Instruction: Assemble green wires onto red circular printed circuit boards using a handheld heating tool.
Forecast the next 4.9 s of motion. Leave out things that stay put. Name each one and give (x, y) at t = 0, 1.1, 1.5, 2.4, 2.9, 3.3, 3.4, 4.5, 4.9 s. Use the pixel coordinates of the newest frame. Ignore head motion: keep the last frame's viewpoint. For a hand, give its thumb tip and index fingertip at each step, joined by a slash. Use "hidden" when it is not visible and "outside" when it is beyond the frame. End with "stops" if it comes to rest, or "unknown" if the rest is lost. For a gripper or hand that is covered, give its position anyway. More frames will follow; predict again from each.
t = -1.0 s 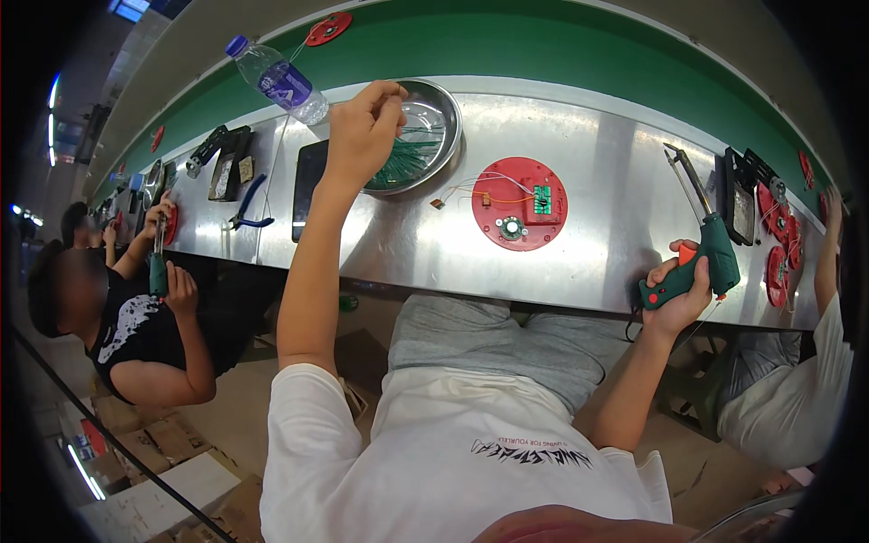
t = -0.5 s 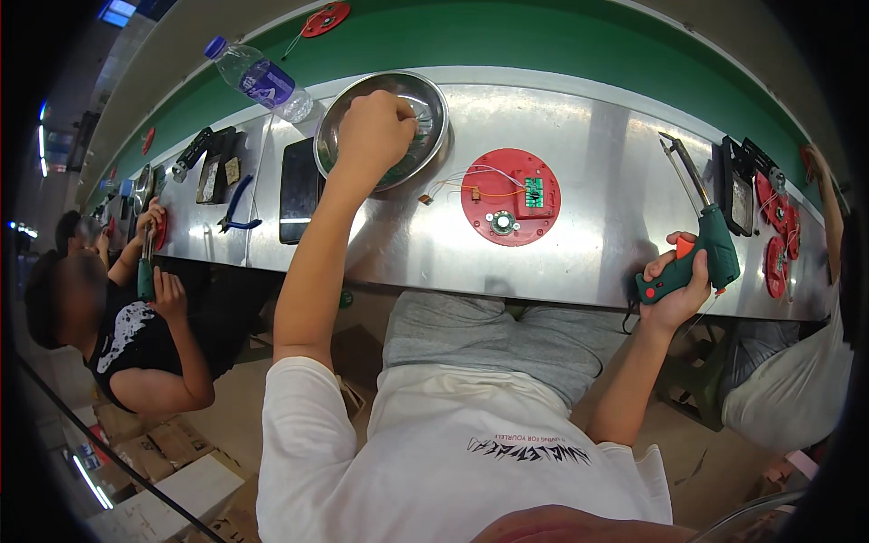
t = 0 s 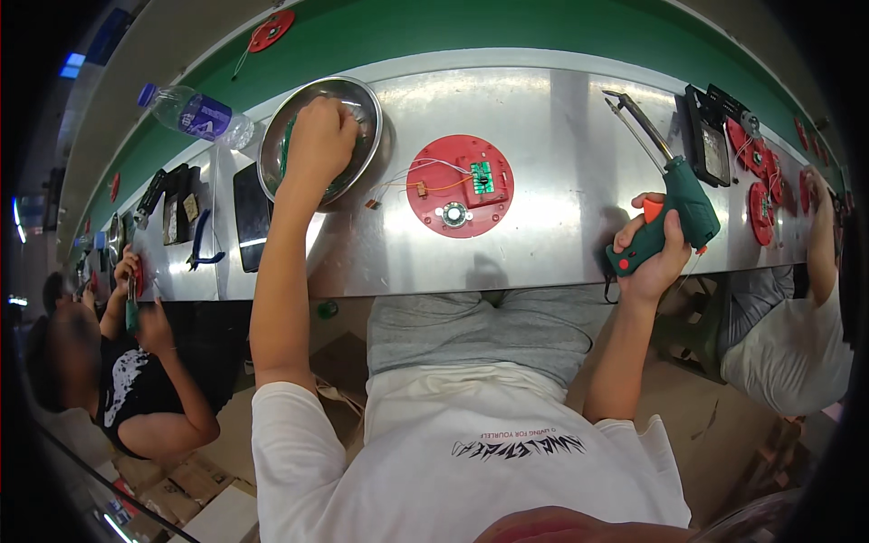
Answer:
green soldering gun with orange trigger: (687, 201) (609, 256) (611, 250) (625, 249) (619, 258) (621, 263) (620, 263) (618, 251) (667, 237)
single thin green wire: hidden (467, 181) (465, 180) (466, 180) (467, 178) (466, 181) (463, 181) (468, 185) (476, 199)
left hand: (350, 119)/(345, 123) (459, 192)/(458, 186) stops
right hand: (672, 212)/(650, 199) (587, 287)/(586, 252) (587, 280)/(586, 255) (598, 280)/(599, 236) (594, 287)/(590, 242) (593, 293)/(594, 245) (593, 293)/(593, 246) (596, 287)/(594, 243) (645, 268)/(640, 219)

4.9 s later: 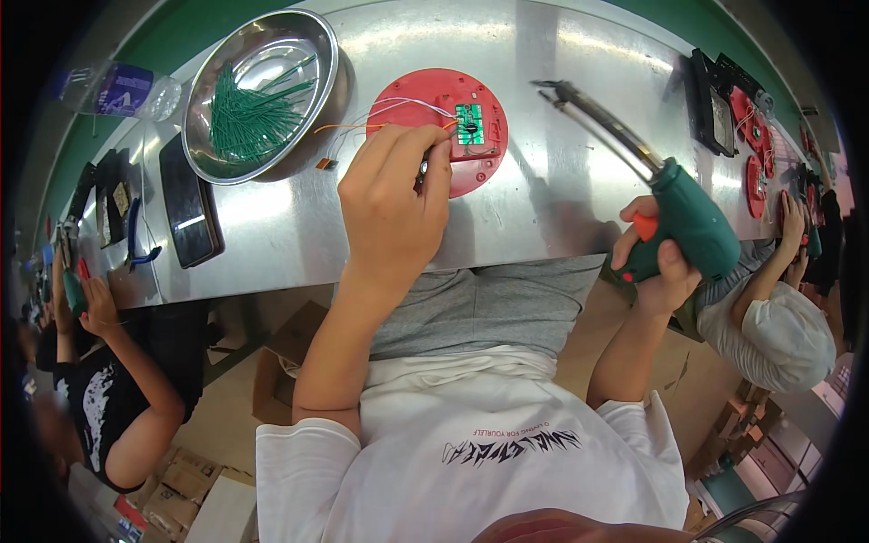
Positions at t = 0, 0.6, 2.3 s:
green soldering gun with orange trigger: (688, 210) (714, 187) (722, 198)
left hand: (444, 147)/(442, 139) (438, 157)/(422, 74) (406, 120)/(394, 108)
right hand: (666, 245)/(655, 185) (701, 204)/(680, 176) (712, 207)/(688, 180)

